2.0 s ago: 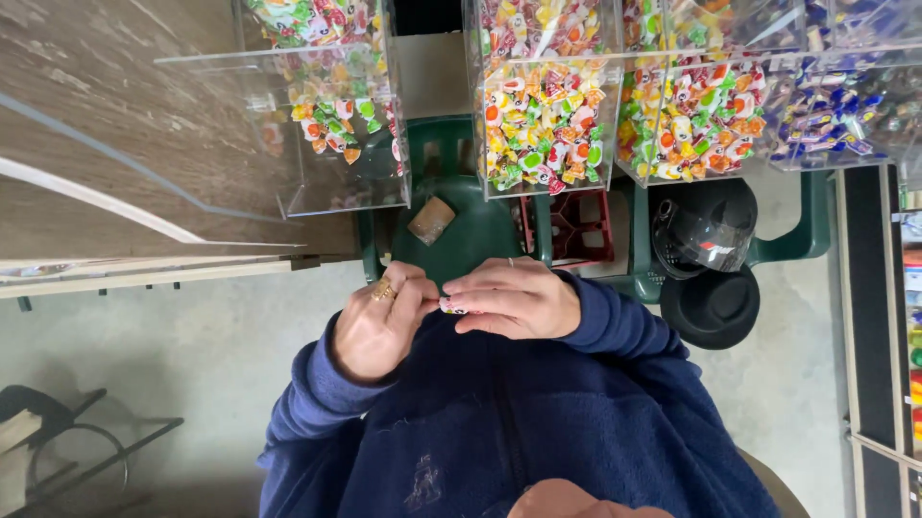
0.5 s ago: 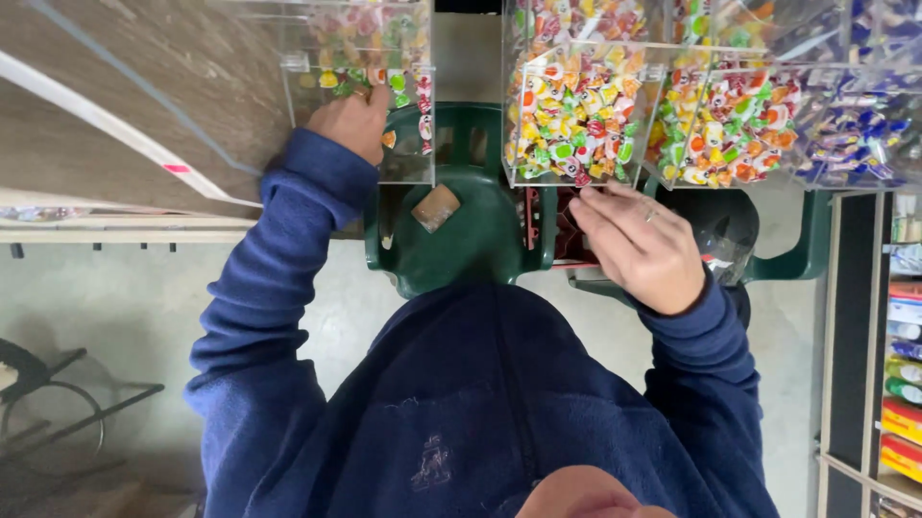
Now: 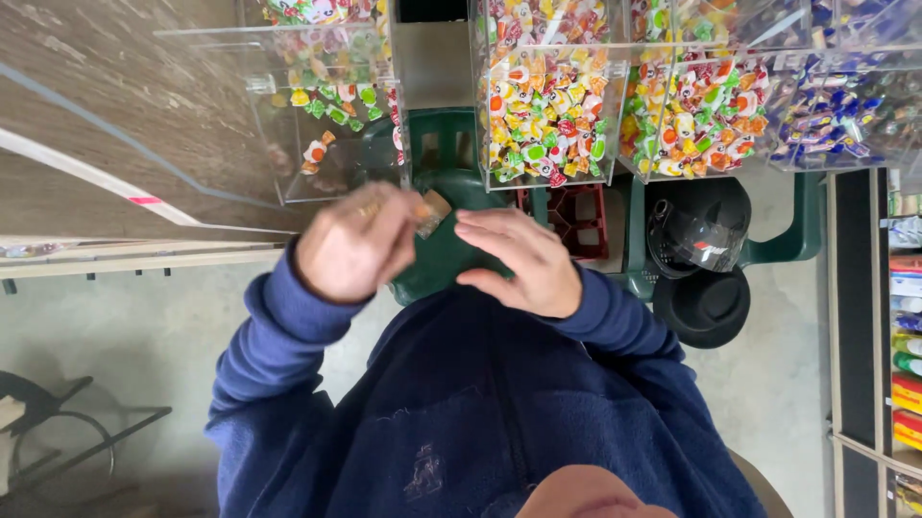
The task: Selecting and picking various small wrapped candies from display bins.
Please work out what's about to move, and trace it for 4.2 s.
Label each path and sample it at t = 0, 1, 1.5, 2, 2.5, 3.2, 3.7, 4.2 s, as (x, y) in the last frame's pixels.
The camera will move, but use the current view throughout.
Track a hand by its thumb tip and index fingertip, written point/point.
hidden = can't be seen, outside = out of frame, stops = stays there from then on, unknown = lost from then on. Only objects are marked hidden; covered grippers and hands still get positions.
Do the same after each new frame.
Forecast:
orange wrapped candy: (422, 211) (566, 59) hidden hidden hidden hidden hidden hidden
orange and white wrapped candy: (316, 151) (316, 151) (316, 151) (325, 166) (332, 179) (464, 268) (554, 75) hidden
left hand: (403, 223)/(410, 209) (433, 293)/(428, 276) (390, 261)/(385, 249) (323, 141)/(322, 141) (359, 197)/(320, 175) (445, 297)/(437, 264) (411, 284)/(397, 246) (402, 188)/(368, 155)
right hand: (458, 269)/(460, 231) (572, 120)/(560, 76) (565, 152)/(548, 123) (550, 231)/(548, 219) (547, 245)/(553, 233) (493, 275)/(489, 267) (561, 116)/(552, 92) (578, 144)/(561, 125)

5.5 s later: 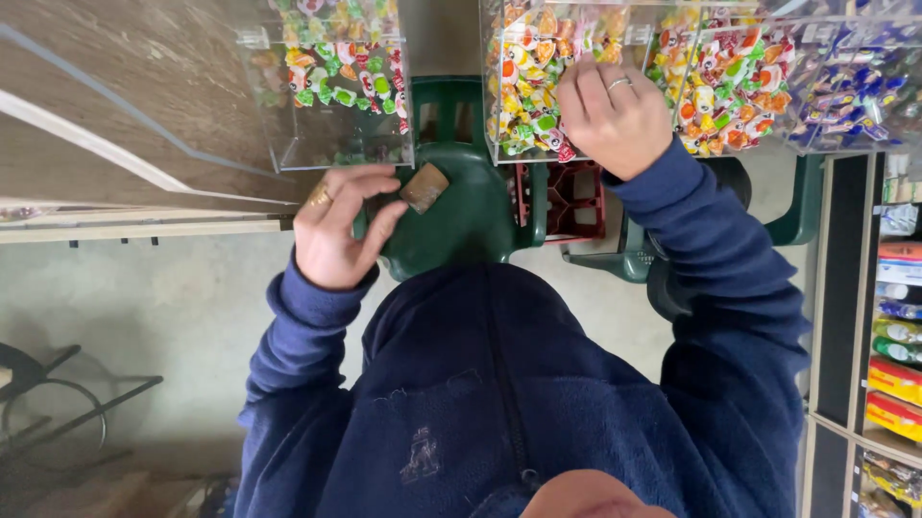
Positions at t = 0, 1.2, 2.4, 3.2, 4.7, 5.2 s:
green wrapped candy: hidden hidden (353, 110) (353, 110) (476, 247) (515, 50)
left hand: (408, 212)/(388, 188) (367, 109)/(362, 96) (333, 120)/(332, 120) (436, 261)/(444, 245) (445, 264)/(452, 248) (310, 125)/(309, 121)
right hand: (581, 78)/(581, 71) (501, 203)/(498, 190) (528, 87)/(511, 58) (467, 252)/(464, 238) (464, 257)/(467, 226) (543, 93)/(519, 67)

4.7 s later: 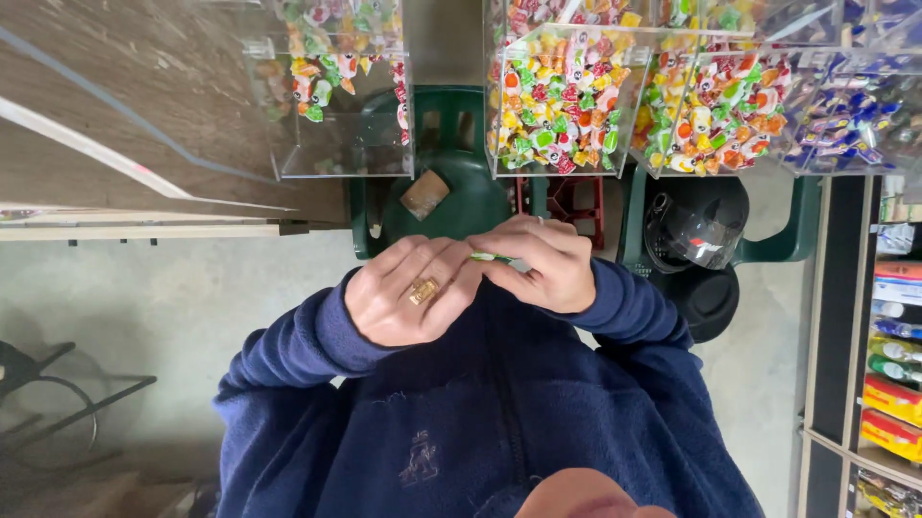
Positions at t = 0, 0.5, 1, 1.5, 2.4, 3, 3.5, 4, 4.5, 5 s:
green wrapped candy: (490, 258) (531, 65) hidden hidden hidden hidden hidden hidden hidden hidden
green and white wrapped candy: (320, 95) (335, 98) (348, 101) (359, 103) (541, 70) hidden hidden hidden hidden hidden
orange wrapped candy: hidden hidden hidden hidden hidden hidden hidden (465, 276) (747, 111) hidden
left hand: (460, 275)/(468, 259) (326, 132)/(325, 128) (337, 77)/(333, 80) (355, 113)/(332, 101) (339, 145)/(332, 150) (337, 68)/(328, 63) (320, 87)/(316, 78) (463, 283)/(425, 269) (442, 266)/(427, 257) (391, 240)/(394, 228)
right hand: (477, 267)/(482, 237) (557, 107)/(535, 81) (561, 112)/(559, 93) (522, 231)/(525, 214) (563, 100)/(549, 86) (569, 136)/(567, 109) (562, 195)/(567, 190) (475, 275)/(493, 262) (744, 123)/(751, 130) (689, 100)/(684, 58)

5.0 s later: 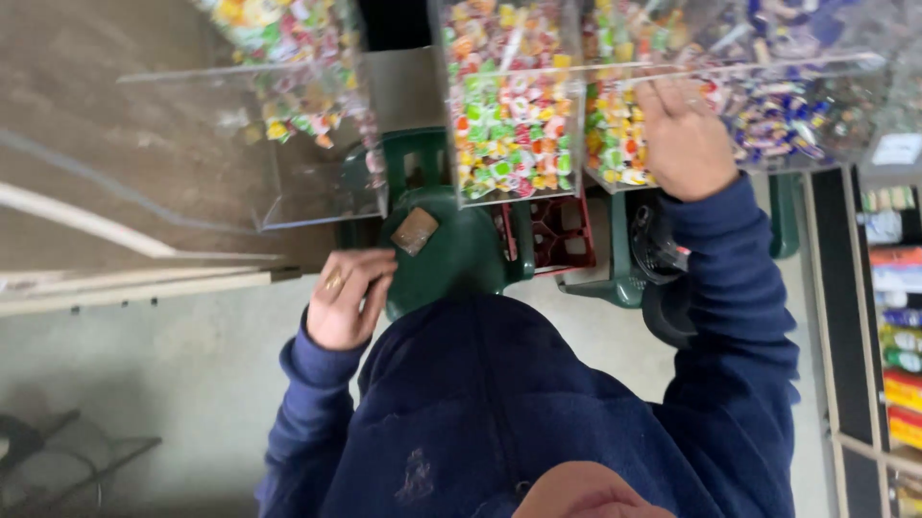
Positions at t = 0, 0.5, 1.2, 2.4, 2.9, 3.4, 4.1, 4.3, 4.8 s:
yellow wrapped candy: hidden hidden hidden hidden hidden (321, 167) (456, 317) (475, 321) (703, 119)
left hand: (386, 276)/(388, 265) (320, 137)/(319, 95) (344, 171)/(330, 143) (336, 179)/(306, 132) (318, 145)/(293, 74) (311, 161)/(304, 139) (454, 327)/(436, 298) (475, 338)/(459, 313) (425, 314)/(415, 292)
right hand: (656, 122)/(646, 85) (670, 163)/(658, 139) (576, 258)/(577, 250) (667, 137)/(655, 93) (675, 176)/(661, 142) (642, 236)/(638, 216) (477, 312)/(462, 268) (486, 320)/(487, 302) (701, 126)/(711, 114)

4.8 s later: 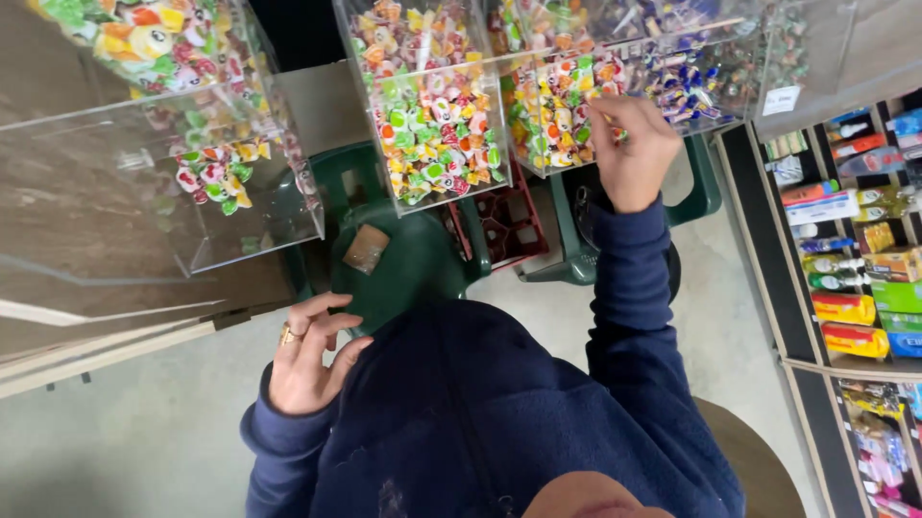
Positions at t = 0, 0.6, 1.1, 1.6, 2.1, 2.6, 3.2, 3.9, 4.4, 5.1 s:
yellow and white wrapped candy: hidden hidden hidden (421, 327) (575, 92) hidden hidden hidden hidden hidden
dark red wrapped candy: hidden hidden hidden (230, 197) (230, 197) (252, 193) (272, 190) (386, 282) (552, 84) hidden
left hand: (369, 342)/(353, 322) (248, 269)/(254, 245) (238, 179)/(237, 179) (404, 338)/(409, 324) (285, 249)/(280, 230) (232, 181)/(215, 150) (257, 195)/(254, 185) (366, 293)/(372, 282) (373, 312)/(382, 294) (442, 319)/(415, 245)
right hand: (593, 111)/(598, 98) (591, 121)/(568, 105) (564, 206)/(551, 192) (430, 332)/(426, 315) (572, 93)/(575, 78) (569, 113)/(571, 97) (522, 218)/(546, 185) (390, 285)/(381, 266) (563, 96)/(565, 90) (448, 326)/(439, 292)

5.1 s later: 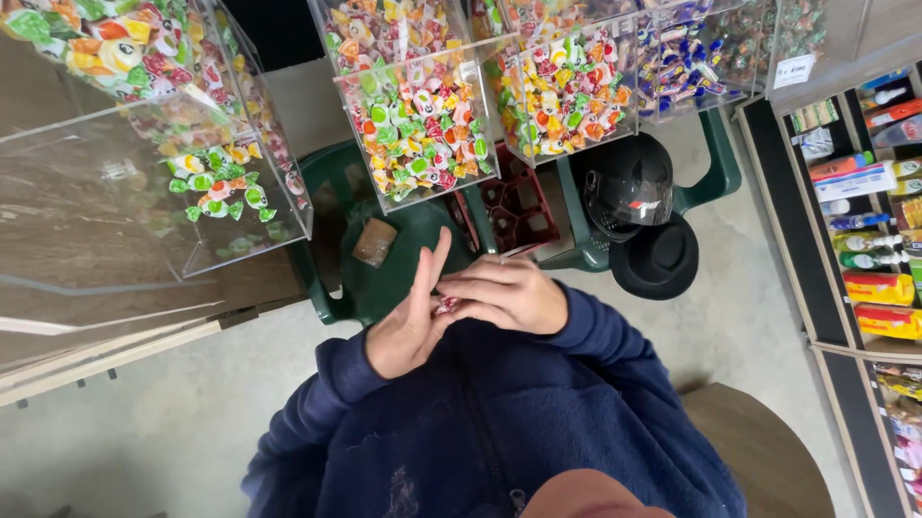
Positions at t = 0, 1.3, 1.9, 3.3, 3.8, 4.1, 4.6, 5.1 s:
green wrapped candy: (256, 200) (256, 200) (256, 200) hidden (388, 314) (518, 173) hidden hidden
left hand: (453, 314)/(420, 241) (343, 330)/(327, 290) (273, 305)/(266, 285) (256, 210)/(259, 192) (366, 329)/(360, 322) (383, 302)/(364, 279) (272, 277)/(263, 271) (215, 181)/(215, 182)
right hand: (458, 322)/(446, 288) (581, 60)/(560, 33) (567, 203)/(554, 195) (476, 286)/(473, 275) (405, 330)/(396, 302) (529, 187)/(544, 185) (555, 92)/(537, 74) (515, 223)/(524, 187)

